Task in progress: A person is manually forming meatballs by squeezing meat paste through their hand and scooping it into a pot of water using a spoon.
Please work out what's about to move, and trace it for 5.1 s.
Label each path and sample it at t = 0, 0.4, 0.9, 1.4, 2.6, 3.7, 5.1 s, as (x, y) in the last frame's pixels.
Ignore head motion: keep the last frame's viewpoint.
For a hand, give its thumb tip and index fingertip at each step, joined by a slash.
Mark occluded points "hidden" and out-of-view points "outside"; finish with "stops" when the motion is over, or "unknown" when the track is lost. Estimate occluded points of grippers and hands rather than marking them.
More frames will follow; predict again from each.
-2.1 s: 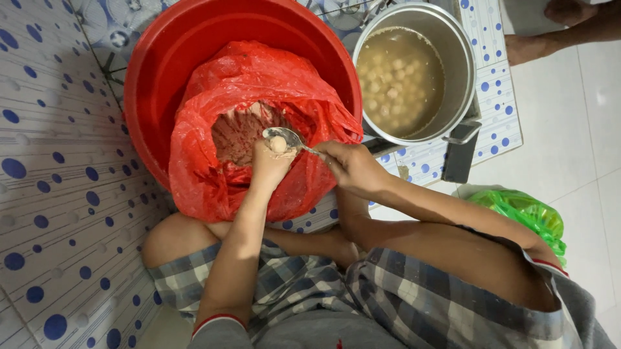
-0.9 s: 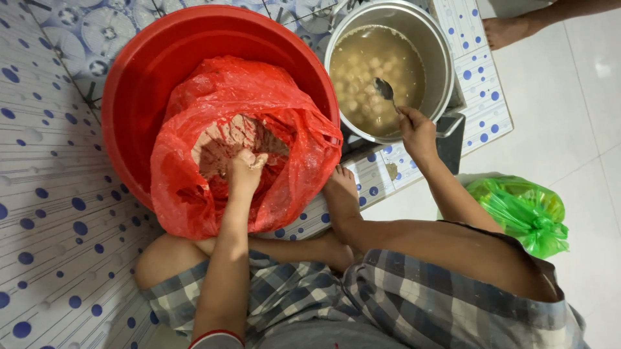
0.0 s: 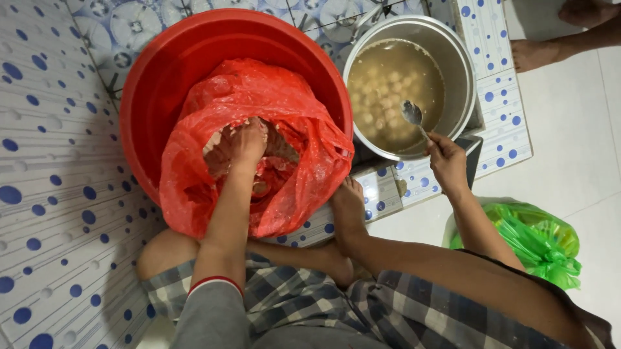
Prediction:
metal spoon: (418, 124) (428, 126) (433, 130) (427, 131) (402, 128) (394, 127) (397, 130)
lump of meat paste: (248, 134) (243, 133) (245, 132) (244, 136) (239, 143) (259, 146) (189, 143)
left hand: (263, 141)/(254, 126) (250, 125)/(250, 126) (254, 120)/(252, 114) (257, 142)/(254, 129) (222, 126)/(238, 133) (275, 133)/(271, 129) (175, 118)/(199, 124)
right hand: (432, 142)/(427, 134) (440, 145)/(437, 138) (446, 151)/(442, 143) (441, 150)/(437, 143) (417, 147)/(413, 139) stops

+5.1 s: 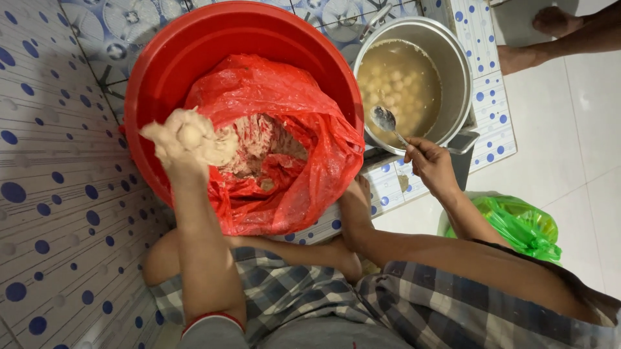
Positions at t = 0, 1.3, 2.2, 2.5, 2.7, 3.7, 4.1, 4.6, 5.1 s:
metal spoon: (393, 130) (292, 130) (344, 114) (409, 81) (404, 70) (420, 64) (344, 131) (337, 151) (339, 151)
lump of meat paste: (192, 141) (265, 149) (267, 134) (262, 127) (259, 128) (253, 138) (254, 139) (249, 141) (256, 144)
pale round meatball: hidden (260, 142) (329, 104) (398, 71) (392, 67) hidden hidden hidden hidden
left hand: (180, 115)/(203, 122) (288, 143)/(277, 143) (280, 131)/(276, 136) (278, 123)/(272, 126) (282, 132)/(267, 124) (264, 130)/(255, 125) (256, 129)/(259, 125) (257, 124)/(258, 123) (275, 128)/(265, 136)
right hand: (411, 147)/(406, 141) (333, 152)/(315, 140) (363, 129)/(359, 131) (414, 100)/(411, 98) (412, 88)/(409, 78) (420, 85)/(420, 78) (365, 149)/(356, 143) (360, 167)/(352, 160) (361, 166)/(353, 159)

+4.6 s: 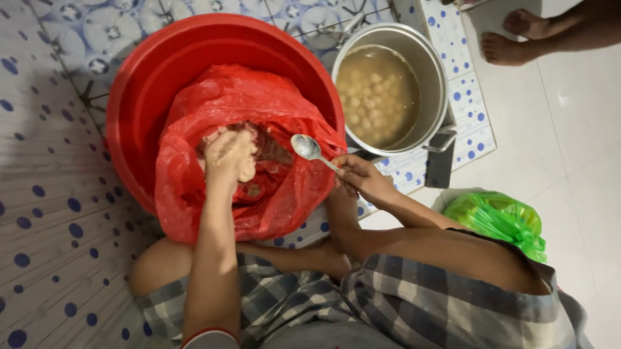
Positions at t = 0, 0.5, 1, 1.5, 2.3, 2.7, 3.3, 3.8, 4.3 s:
metal spoon: (318, 157) (320, 157) (318, 156) (318, 157) (318, 158) (311, 139) (264, 148) (290, 153) (394, 75)
lump of meat paste: (233, 153) (238, 156) (236, 154) (233, 155) (232, 154) (237, 157) (250, 165) (250, 157) (245, 160)
pale round meatball: hidden hidden hidden hidden hidden hidden (245, 154) (272, 147) (384, 67)
left hand: (240, 136)/(241, 135) (256, 139)/(247, 147) (255, 145)/(245, 130) (246, 140)/(240, 138) (254, 138)/(245, 144) (257, 154)/(251, 140) (264, 155)/(262, 156) (266, 154)/(262, 154) (262, 157)/(255, 160)
right hand: (342, 171)/(333, 165) (342, 169)/(334, 163) (340, 169)/(332, 164) (340, 170)/(332, 163) (339, 170)/(331, 164) (333, 155)/(324, 146) (296, 162)/(286, 153) (316, 157)/(309, 155) (403, 91)/(400, 85)

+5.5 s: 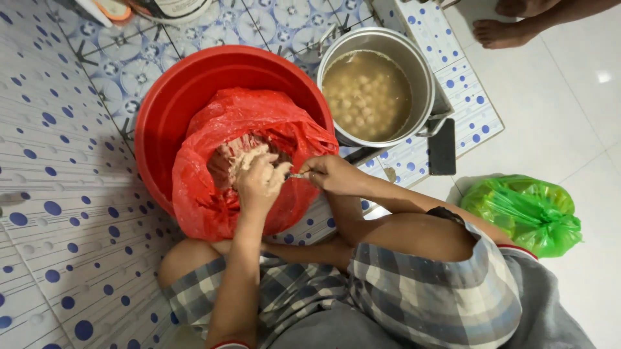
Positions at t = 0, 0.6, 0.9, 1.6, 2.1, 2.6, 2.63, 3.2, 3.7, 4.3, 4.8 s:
metal spoon: (296, 175) (377, 126) (349, 109) (231, 113) (231, 125) (227, 127) (227, 127) (235, 73) (225, 112) (221, 132) (216, 152)
lump of meat paste: (255, 165) (232, 176) (231, 172) (222, 166) (217, 166) (202, 165) (202, 164) (207, 164) (206, 166) (208, 163) (223, 168)
left hand: (288, 166)/(274, 158) (242, 159)/(232, 166) (231, 153)/(231, 160) (233, 155)/(227, 156) (233, 155)/(222, 152) (214, 154)/(211, 155) (215, 154)/(209, 151) (224, 154)/(208, 157) (218, 152)/(213, 148) (219, 148)/(218, 150) (240, 150)/(231, 155)
right hand: (307, 177)/(304, 181) (403, 135)/(393, 130) (385, 118)/(373, 111) (260, 119)/(250, 118) (255, 128)/(245, 127) (253, 130)/(243, 130) (252, 131)/(243, 131) (258, 92)/(249, 87) (252, 121)/(241, 117) (249, 138)/(237, 134) (245, 156)/(234, 153)

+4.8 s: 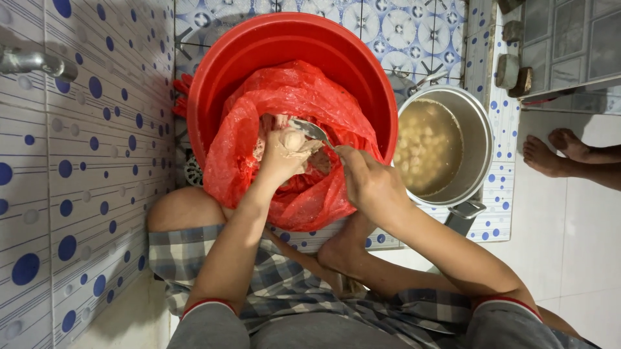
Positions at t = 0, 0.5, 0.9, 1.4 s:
metal spoon: (323, 139) (320, 151) (366, 123) (437, 129)
pale round meatball: (293, 141) (303, 144) (353, 116) hidden
left hand: (317, 144)/(306, 142) (299, 145)/(301, 146) (306, 148)/(303, 147) (310, 150)/(305, 150)
right hand: (348, 160)/(339, 151) (339, 167)/(329, 162) (388, 136)/(381, 131) (448, 142)/(446, 138)

